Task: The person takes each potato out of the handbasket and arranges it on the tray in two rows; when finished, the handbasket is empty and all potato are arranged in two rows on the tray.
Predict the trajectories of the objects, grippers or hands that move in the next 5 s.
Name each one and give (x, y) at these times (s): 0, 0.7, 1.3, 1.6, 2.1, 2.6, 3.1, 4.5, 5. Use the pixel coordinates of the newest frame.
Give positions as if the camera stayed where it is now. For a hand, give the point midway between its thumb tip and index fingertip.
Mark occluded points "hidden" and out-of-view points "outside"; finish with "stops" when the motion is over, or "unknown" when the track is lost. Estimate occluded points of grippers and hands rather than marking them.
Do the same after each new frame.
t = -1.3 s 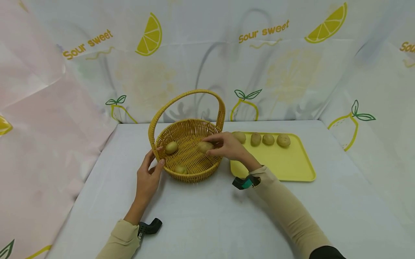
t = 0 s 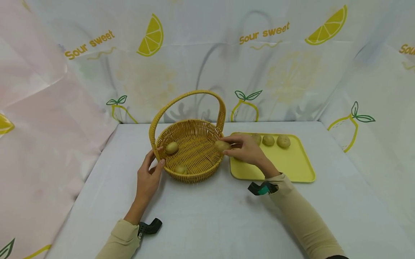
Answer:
small brownish potato: (222, 146) (233, 146) (244, 147) (249, 147) (255, 147) (256, 150) stops
right hand: (219, 146) (230, 146) (240, 148) (247, 147) (251, 148) (253, 149) stops

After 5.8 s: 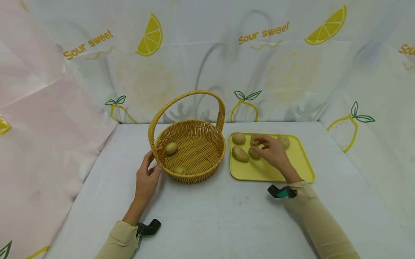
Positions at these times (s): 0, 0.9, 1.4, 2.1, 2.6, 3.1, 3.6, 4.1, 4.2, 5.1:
pale round potato: (171, 148) (171, 148) (171, 148) (171, 148) (171, 148) (171, 148) (172, 156) (174, 156) (174, 155) (174, 144)
right hand: (250, 143) (210, 136) (193, 137) (178, 137) (172, 140) (170, 148) (170, 154) (169, 156) (169, 156) (170, 145)

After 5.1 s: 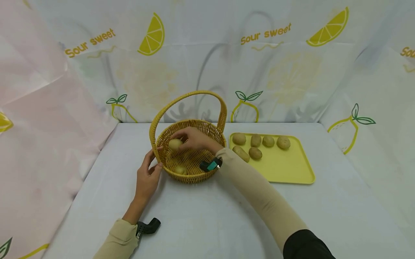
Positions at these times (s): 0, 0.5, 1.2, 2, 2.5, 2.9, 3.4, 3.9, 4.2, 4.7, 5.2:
pale round potato: (175, 144) (176, 144) (180, 144) (189, 147) (195, 148) (201, 148) (206, 148) (213, 146) (217, 146) (225, 146) (234, 145)
right hand: (170, 145) (171, 144) (175, 145) (184, 147) (191, 148) (196, 148) (202, 148) (209, 147) (213, 146) (220, 145) (229, 145)

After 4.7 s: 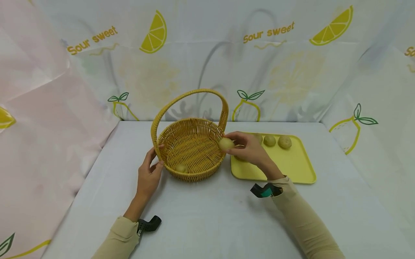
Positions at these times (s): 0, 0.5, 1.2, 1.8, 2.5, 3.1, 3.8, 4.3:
pale round potato: (226, 145) (235, 144) (245, 144) (257, 145) (268, 147) (272, 149) stops
right hand: (222, 144) (230, 144) (241, 144) (253, 144) (265, 146) (268, 148) (269, 150) (269, 151)

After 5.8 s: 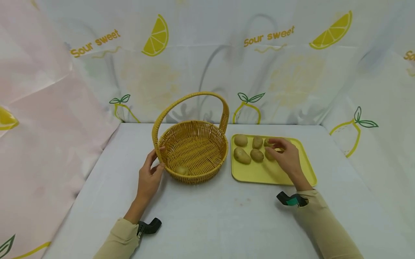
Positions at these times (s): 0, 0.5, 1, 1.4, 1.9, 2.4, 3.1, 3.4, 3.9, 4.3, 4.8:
pale oval potato: (182, 171) (182, 171) (182, 171) (182, 171) (182, 171) (182, 171) (182, 171) (182, 171) (183, 171) (182, 166) (180, 159)
right hand: (264, 144) (240, 139) (223, 137) (210, 140) (196, 142) (185, 151) (174, 164) (174, 167) (177, 171) (177, 168) (174, 160)

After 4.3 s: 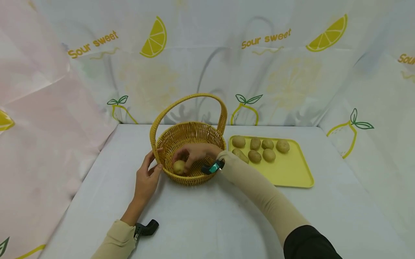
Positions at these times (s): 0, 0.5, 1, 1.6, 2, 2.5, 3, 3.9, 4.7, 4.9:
pale oval potato: (180, 167) (178, 160) (179, 155) (181, 150) (184, 149) (189, 148) (195, 148) (206, 148) (214, 146) (217, 146)
right hand: (174, 169) (172, 161) (172, 157) (175, 152) (178, 150) (183, 149) (190, 149) (200, 149) (209, 147) (212, 146)

